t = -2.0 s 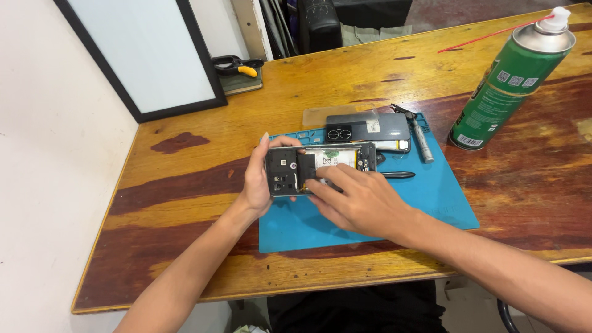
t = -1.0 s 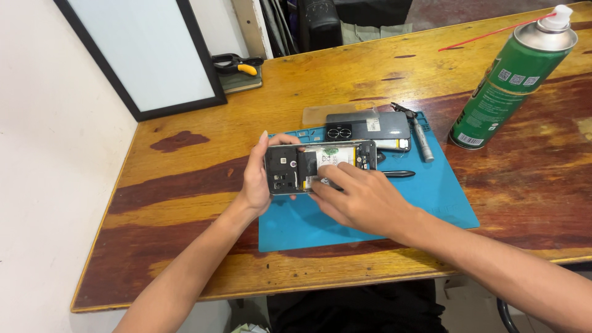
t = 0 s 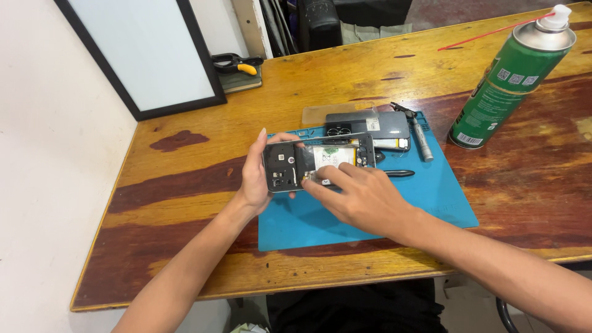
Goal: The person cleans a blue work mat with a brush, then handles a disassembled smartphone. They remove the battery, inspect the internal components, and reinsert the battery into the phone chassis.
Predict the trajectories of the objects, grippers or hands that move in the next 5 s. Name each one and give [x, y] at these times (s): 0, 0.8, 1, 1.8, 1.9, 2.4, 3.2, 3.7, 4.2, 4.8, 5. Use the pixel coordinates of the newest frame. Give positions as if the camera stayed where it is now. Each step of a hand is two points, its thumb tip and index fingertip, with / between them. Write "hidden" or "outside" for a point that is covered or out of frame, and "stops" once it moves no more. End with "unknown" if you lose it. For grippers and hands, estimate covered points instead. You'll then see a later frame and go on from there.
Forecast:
opened phone chassis with white battery: [324, 165] [318, 165] [318, 165] [319, 173] [319, 170] [323, 165] [328, 161] [327, 166] [327, 170] [331, 174] [333, 174]
phone midframe with black top cover: [317, 163] [316, 156] [315, 155] [319, 156] [319, 152] [322, 148] [320, 152] [322, 146] [325, 139] [324, 141] [323, 143]
left hand: [260, 130]/[300, 143] [252, 128]/[290, 141] [252, 128]/[291, 140] [249, 125]/[305, 142] [256, 138]/[299, 137] [310, 188]/[310, 153] [311, 188]/[308, 150] [310, 189]/[308, 148] [310, 190]/[307, 148] [316, 194]/[311, 148] [318, 194]/[312, 149]
right hand: [323, 198]/[308, 183] [316, 189]/[310, 176] [314, 194]/[311, 171] [329, 194]/[318, 163] [332, 190]/[319, 158] [337, 178]/[328, 151] [335, 185]/[314, 172] [335, 179]/[316, 165] stops

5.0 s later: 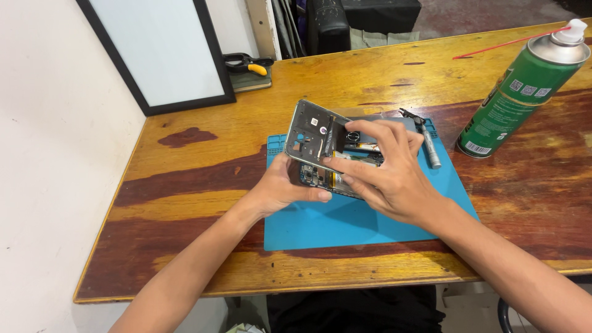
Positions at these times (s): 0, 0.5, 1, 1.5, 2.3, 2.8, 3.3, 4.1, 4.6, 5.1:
opened phone chassis with white battery: [342, 177] [343, 170] [343, 164] [341, 163] [340, 164] [340, 166] [337, 168] [337, 177] stops
phone midframe with black top cover: [335, 145] [333, 148] [331, 151] [328, 156] [331, 163] [331, 164] [329, 167] [327, 176] stops
left hand: [327, 196]/[321, 151] [326, 196]/[320, 150] [323, 190]/[321, 159] [323, 192]/[323, 155] [318, 202]/[322, 143] [319, 200]/[322, 142] [318, 204]/[323, 146] [319, 211]/[329, 145] stops
right hand: [346, 179]/[328, 163] [343, 183]/[326, 169] [340, 185]/[327, 173] [341, 188]/[328, 176] [347, 198]/[327, 188] [346, 200]/[328, 189] [344, 202]/[328, 192] [337, 206]/[326, 196] [336, 212]/[330, 196] [336, 211]/[328, 197]

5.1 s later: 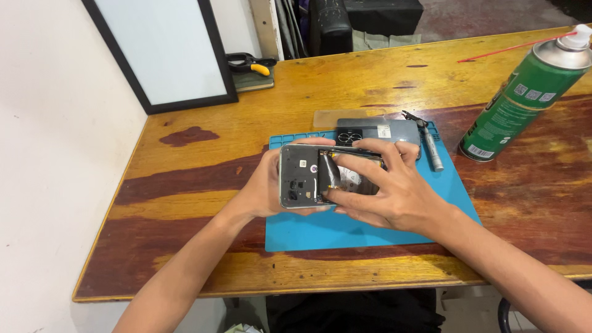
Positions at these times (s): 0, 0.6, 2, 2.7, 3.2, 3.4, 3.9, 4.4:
opened phone chassis with white battery: [342, 178] [340, 174] [340, 169] [338, 172] [335, 149] [335, 145] [339, 141] [322, 148]
phone midframe with black top cover: [333, 177] [330, 182] [334, 165] [334, 165] [331, 147] [332, 142] [336, 140] [320, 148]
left hand: [324, 214]/[332, 145] [324, 212]/[332, 148] [315, 209]/[320, 137] [314, 204]/[318, 133] [313, 181]/[304, 118] [309, 175]/[303, 117] [301, 153]/[302, 115] [277, 129]/[293, 123]
right hand: [339, 213]/[332, 198] [335, 221]/[333, 201] [336, 203]/[338, 149] [332, 213]/[332, 156] [378, 129]/[361, 154] [380, 127]/[366, 157] [385, 121]/[370, 153] [393, 115]/[363, 144]

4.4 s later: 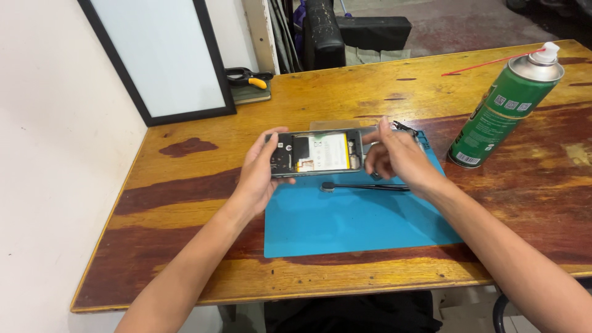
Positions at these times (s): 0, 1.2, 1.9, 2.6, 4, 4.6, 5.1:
opened phone chassis with white battery: [317, 153] [272, 131] [273, 134] [317, 187] [340, 227] [339, 231] [332, 225]
phone midframe with black top cover: [315, 153] [271, 130] [271, 133] [313, 185] [333, 226] stops
thin black tweezers: [404, 128] [404, 128] [404, 132] [398, 123] [391, 122] [382, 131] [380, 129]
left hand: [274, 134]/[289, 129] [231, 125]/[246, 124] [232, 125]/[247, 123] [290, 155]/[301, 160] [314, 213]/[317, 204] [308, 256]/[305, 204] [315, 257]/[320, 201]
right hand: [383, 121]/[356, 149] [391, 156]/[388, 141] [408, 130]/[408, 120] [402, 131]/[401, 121] [394, 132]/[392, 119] [388, 138]/[382, 127] [383, 137]/[375, 121]

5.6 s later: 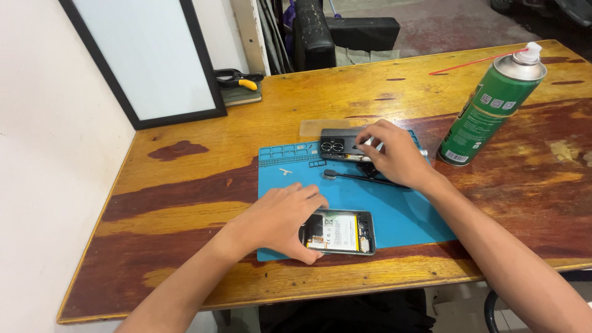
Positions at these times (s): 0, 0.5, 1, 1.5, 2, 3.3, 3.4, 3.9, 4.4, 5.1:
phone midframe with black top cover: [327, 232] [327, 229] [325, 225] [320, 219] [319, 220] [318, 220] [318, 221] [318, 220] [321, 208] [318, 201]
thin black tweezers: [368, 144] [358, 145] [356, 149] [361, 149] [355, 153] [344, 160] [344, 160] hidden hidden hidden
left hand: [316, 256]/[320, 210] [315, 256]/[319, 206] [314, 252]/[318, 205] [309, 245]/[314, 199] [310, 247]/[313, 200] [309, 245]/[312, 199] [309, 246]/[312, 199] [309, 247]/[312, 199] [314, 229]/[314, 190] [309, 222]/[309, 191]
right hand: [360, 148]/[360, 142] [354, 147]/[356, 155] [352, 151]/[352, 157] [361, 155]/[366, 156] [355, 157]/[359, 159] [357, 167]/[362, 167] [357, 168]/[362, 168] [350, 174]/[366, 172] [357, 166]/[365, 167] [366, 198]/[369, 200]

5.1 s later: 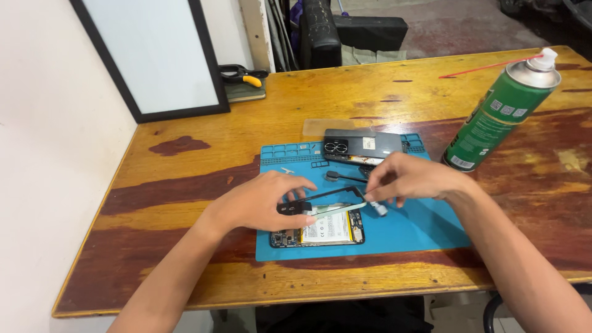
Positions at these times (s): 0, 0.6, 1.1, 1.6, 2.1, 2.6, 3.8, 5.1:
small phone speaker module: [377, 205] [364, 218] [359, 215] [384, 233] [398, 243] [398, 243] [398, 243] hidden
right hand: [370, 201]/[373, 203] [366, 207]/[367, 208] [363, 205]/[363, 206] [378, 222]/[372, 221] [388, 224]/[355, 218] [373, 241]/[375, 245] [391, 220]/[350, 221] [390, 222]/[350, 228]

